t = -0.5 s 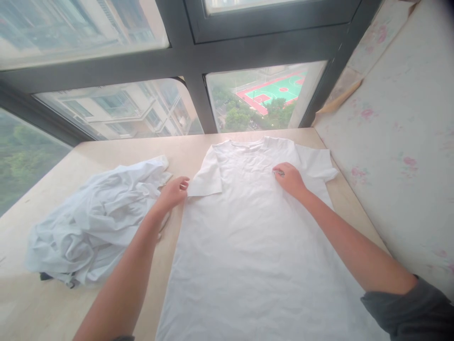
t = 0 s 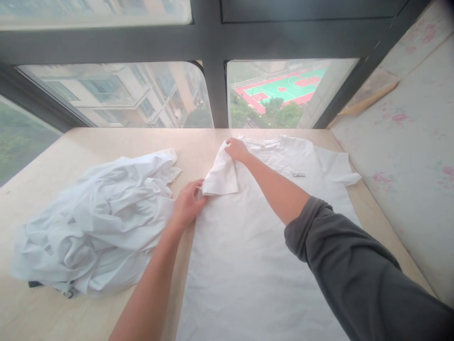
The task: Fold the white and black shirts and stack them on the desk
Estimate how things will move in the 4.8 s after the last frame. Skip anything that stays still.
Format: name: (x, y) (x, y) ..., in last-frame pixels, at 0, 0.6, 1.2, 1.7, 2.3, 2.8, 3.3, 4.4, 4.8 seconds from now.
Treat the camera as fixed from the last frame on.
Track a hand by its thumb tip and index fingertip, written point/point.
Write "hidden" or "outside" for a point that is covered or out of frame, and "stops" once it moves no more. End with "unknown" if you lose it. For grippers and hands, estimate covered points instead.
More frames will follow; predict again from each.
white T-shirt with small chest logo: (266, 232) (267, 235) (269, 238) (270, 241) (270, 235) (269, 230) (267, 230) (264, 219) (265, 221)
left hand: (205, 196)/(205, 182) (200, 191)/(201, 188) (206, 187)/(201, 186) (202, 182)/(201, 177) (210, 196)/(215, 195) (214, 201)/(217, 198) (223, 203)/(219, 184) (308, 156)/(310, 148) (317, 158)/(312, 148)
right hand: (227, 148)/(225, 143) (227, 155)/(227, 151) (229, 170)/(233, 160) (231, 158)/(230, 154) (225, 153)/(227, 145) (220, 144)/(218, 140) (235, 165)/(230, 153) (345, 155)/(341, 156) (361, 157)/(366, 143)

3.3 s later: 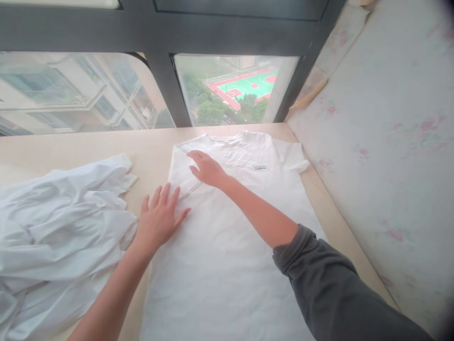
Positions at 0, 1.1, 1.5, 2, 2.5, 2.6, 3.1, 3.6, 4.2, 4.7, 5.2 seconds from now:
white T-shirt with small chest logo: (234, 227) (239, 215) (241, 216) (241, 217) (248, 215) (248, 215) (242, 212) (241, 212) (245, 210) (244, 213) (240, 220)
left hand: (187, 208)/(181, 189) (268, 151)/(270, 143) (276, 152)/(272, 143) (275, 150)/(274, 142) (276, 139)/(275, 146) (274, 137)/(271, 145) (279, 146)/(275, 138) (272, 144)/(272, 135) (278, 142)/(277, 133) (275, 143)/(276, 134) (287, 167)/(288, 156)
right hand: (196, 167)/(191, 156) (297, 147)/(295, 148) (309, 148)/(312, 135) (304, 166)/(308, 154) (298, 168)/(289, 165) (297, 175)/(289, 174) (298, 178)/(294, 167) (307, 176)/(300, 174) (300, 178)/(292, 170) (301, 177)/(295, 173) (296, 168)/(295, 167)

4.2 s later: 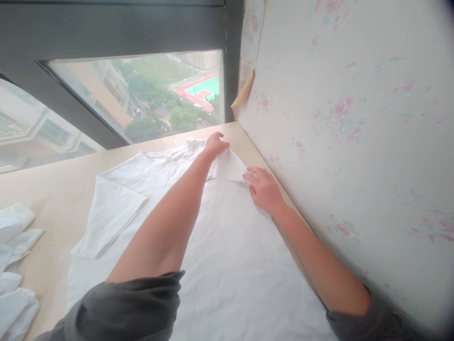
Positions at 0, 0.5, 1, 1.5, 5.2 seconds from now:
white T-shirt with small chest logo: (199, 237) (196, 241) (196, 249) (195, 261) (164, 310)
left hand: (227, 148)/(225, 138) (223, 150)/(224, 139) (238, 175)/(238, 163) (202, 204)/(203, 186) outside
right hand: (252, 185)/(243, 178) (252, 184)/(246, 180) (249, 173)/(249, 172) (229, 180)/(228, 168) (181, 198)/(180, 184)

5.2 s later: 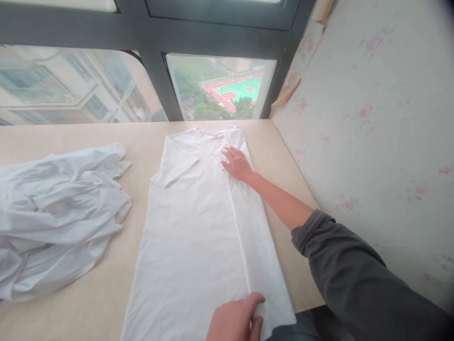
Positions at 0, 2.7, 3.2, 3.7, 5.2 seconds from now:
white T-shirt with small chest logo: (206, 227) (233, 223) (236, 220) (231, 223) (231, 216)
right hand: (222, 163)/(221, 154) (207, 148)/(205, 139) (211, 149)/(209, 143) (210, 155)/(206, 145) (257, 330)/(249, 320)

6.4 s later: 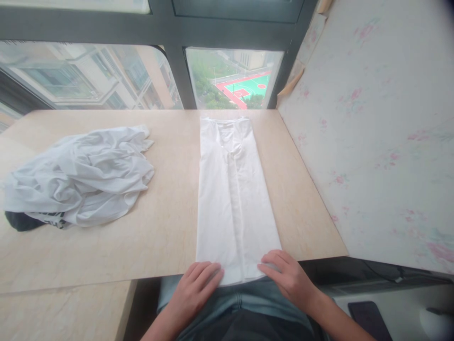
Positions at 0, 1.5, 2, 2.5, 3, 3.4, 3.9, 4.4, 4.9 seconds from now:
white T-shirt with small chest logo: (234, 194) (230, 165) (231, 163) (233, 165) (232, 167) (232, 167) (237, 191) (234, 183) (231, 173)
left hand: (207, 280)/(222, 274) (202, 165)/(202, 164) (201, 203)/(195, 198) (205, 208)/(200, 201) (209, 214)/(210, 204) (202, 210)/(211, 206) (203, 247)/(208, 243) (196, 167)/(195, 162) (214, 174)/(214, 162)
right hand: (273, 270)/(258, 268) (259, 159)/(259, 152) (269, 194)/(268, 185) (272, 199)/(272, 192) (269, 205)/(261, 200) (271, 202)/(261, 200) (290, 228)/(280, 226) (263, 156)/(257, 151) (250, 168)/(246, 157)

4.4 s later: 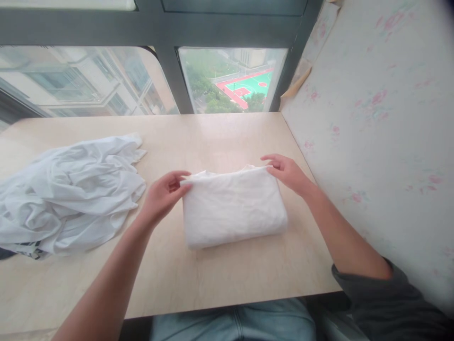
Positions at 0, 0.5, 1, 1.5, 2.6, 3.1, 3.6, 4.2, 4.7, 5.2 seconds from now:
white T-shirt with small chest logo: (234, 207) (231, 192) (230, 195) (255, 154) (270, 142) stops
white T-shirt with black lettering: (71, 194) (71, 194) (71, 194) (71, 194) (71, 194) (71, 194) (139, 201) (214, 208) (217, 211) (214, 233)
left hand: (191, 186)/(190, 178) (212, 190)/(212, 176) (221, 201)/(218, 185) (207, 197)/(209, 190) (211, 197)/(210, 190) (121, 189)/(87, 177) unknown
right hand: (267, 170)/(261, 163) (252, 183)/(248, 169) (235, 203)/(237, 186) (251, 165)/(253, 156) (262, 190)/(261, 179) (257, 225)/(251, 212) (257, 225)/(251, 212) (259, 225)/(251, 210) (259, 228)/(253, 221) (300, 219)/(294, 215)

